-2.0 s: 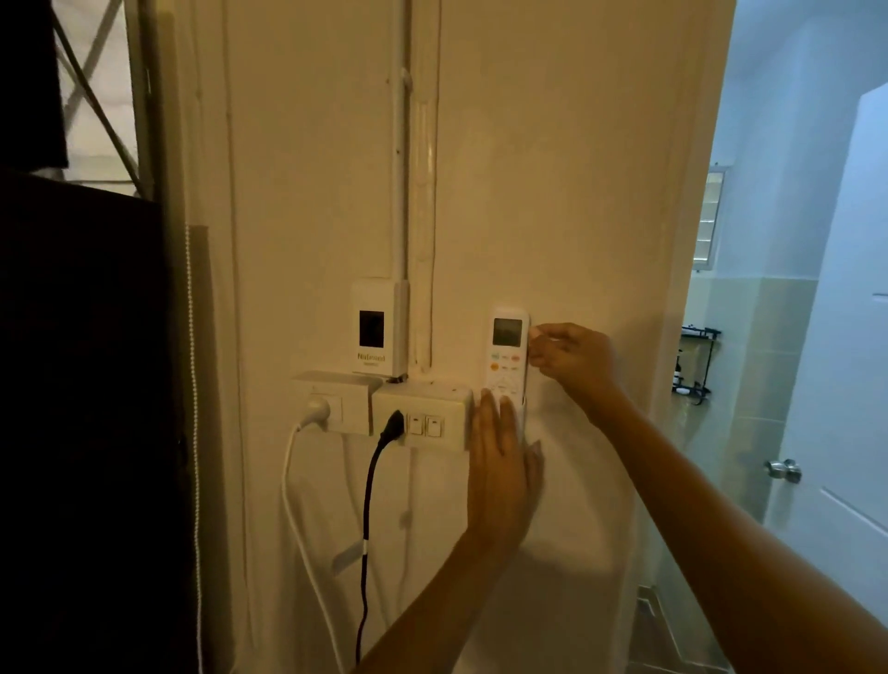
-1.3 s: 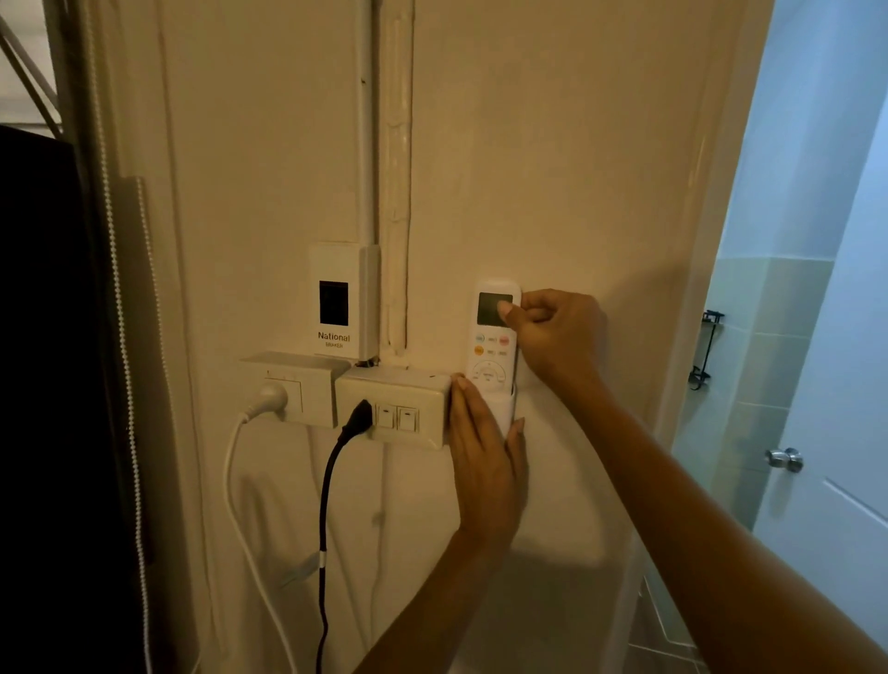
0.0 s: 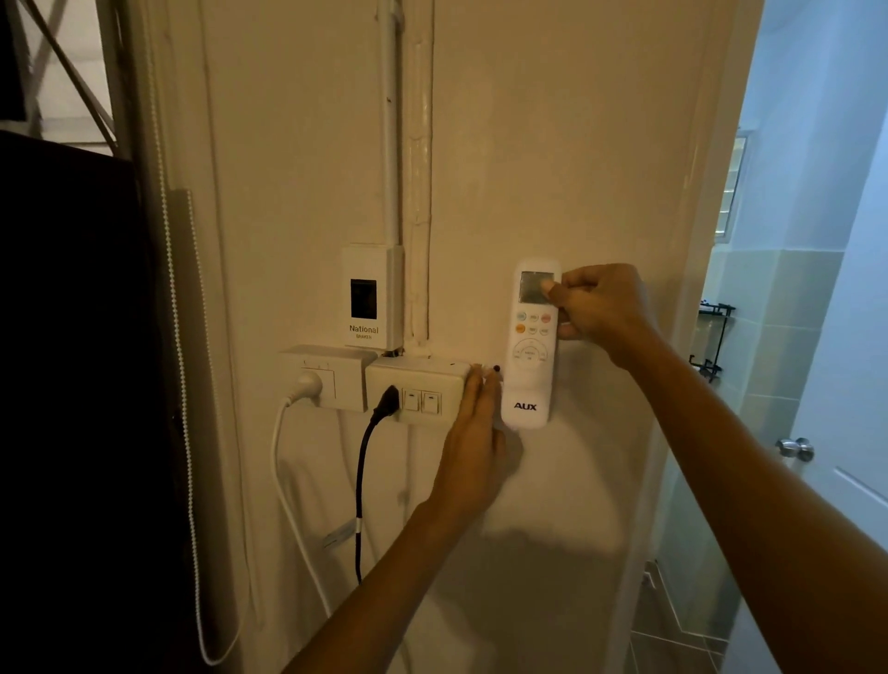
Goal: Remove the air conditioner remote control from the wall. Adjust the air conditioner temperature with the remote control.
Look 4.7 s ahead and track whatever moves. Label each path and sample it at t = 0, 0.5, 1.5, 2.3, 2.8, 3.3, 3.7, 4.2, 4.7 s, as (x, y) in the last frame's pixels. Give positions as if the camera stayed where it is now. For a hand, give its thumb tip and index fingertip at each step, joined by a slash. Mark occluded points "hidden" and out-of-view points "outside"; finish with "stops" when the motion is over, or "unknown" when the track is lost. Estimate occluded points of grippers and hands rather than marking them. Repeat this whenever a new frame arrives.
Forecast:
white AUX remote control: (531, 343) (488, 391) (300, 535) hidden hidden hidden hidden hidden hidden
left hand: (520, 415)/(501, 366) (447, 410)/(473, 380) (227, 636)/(259, 564) unknown
right hand: (541, 281)/(554, 289) (491, 324)/(499, 338) (280, 410)/(306, 416) unknown

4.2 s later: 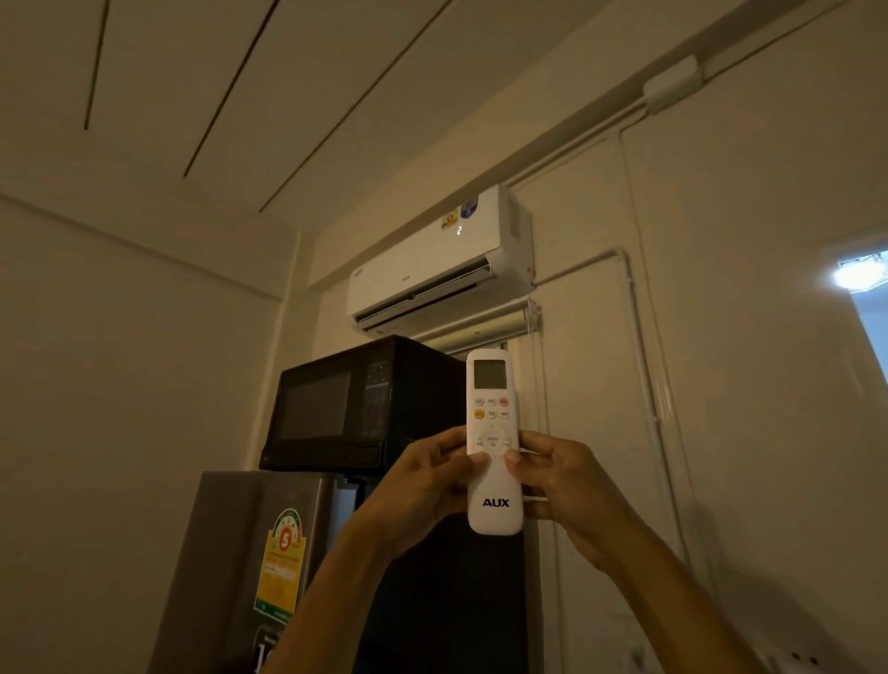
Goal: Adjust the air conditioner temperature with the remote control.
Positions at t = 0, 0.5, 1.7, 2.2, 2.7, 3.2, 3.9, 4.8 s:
right hand: (503, 456)/(497, 426) (501, 441)/(495, 414) (503, 413)/(499, 424) (501, 418)/(494, 433) (500, 420)/(494, 433) (494, 422)/(489, 435) stops

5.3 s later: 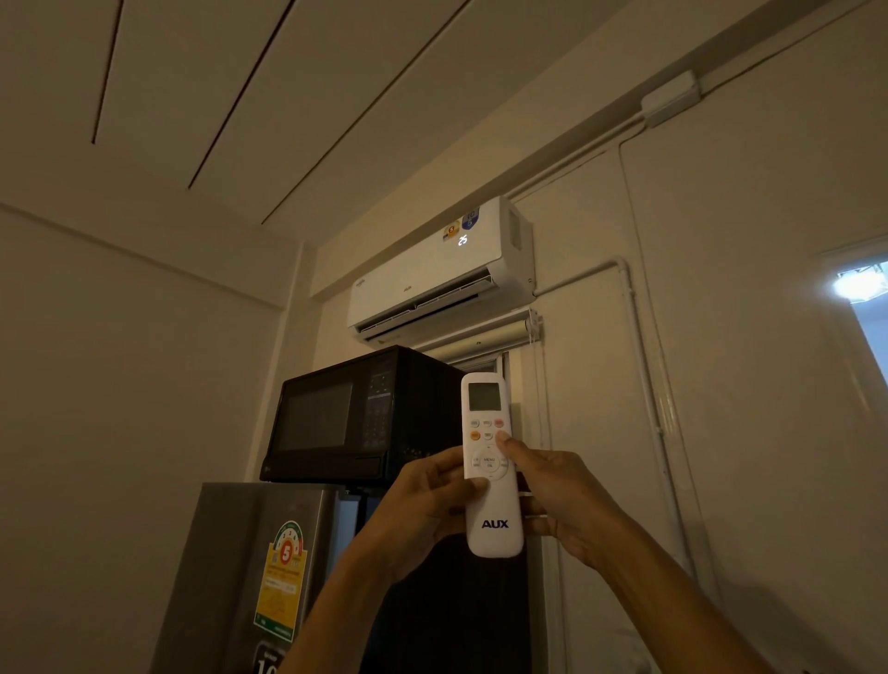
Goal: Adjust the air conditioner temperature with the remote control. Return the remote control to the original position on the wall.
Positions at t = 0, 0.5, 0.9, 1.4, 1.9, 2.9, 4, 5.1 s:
white AUX remote control: (490, 463) (489, 468) (487, 470) (482, 478) (489, 519) outside outside (806, 616)
left hand: (479, 481)/(491, 447) (479, 485)/(491, 452) (478, 488)/(487, 453) (473, 496)/(484, 463) (479, 539)/(490, 502) outside outside outside
right hand: (497, 438)/(491, 450) (497, 442)/(489, 456) (495, 444)/(487, 457) (490, 456)/(484, 466) (500, 539)/(485, 507) outside outside (818, 639)/(816, 616)

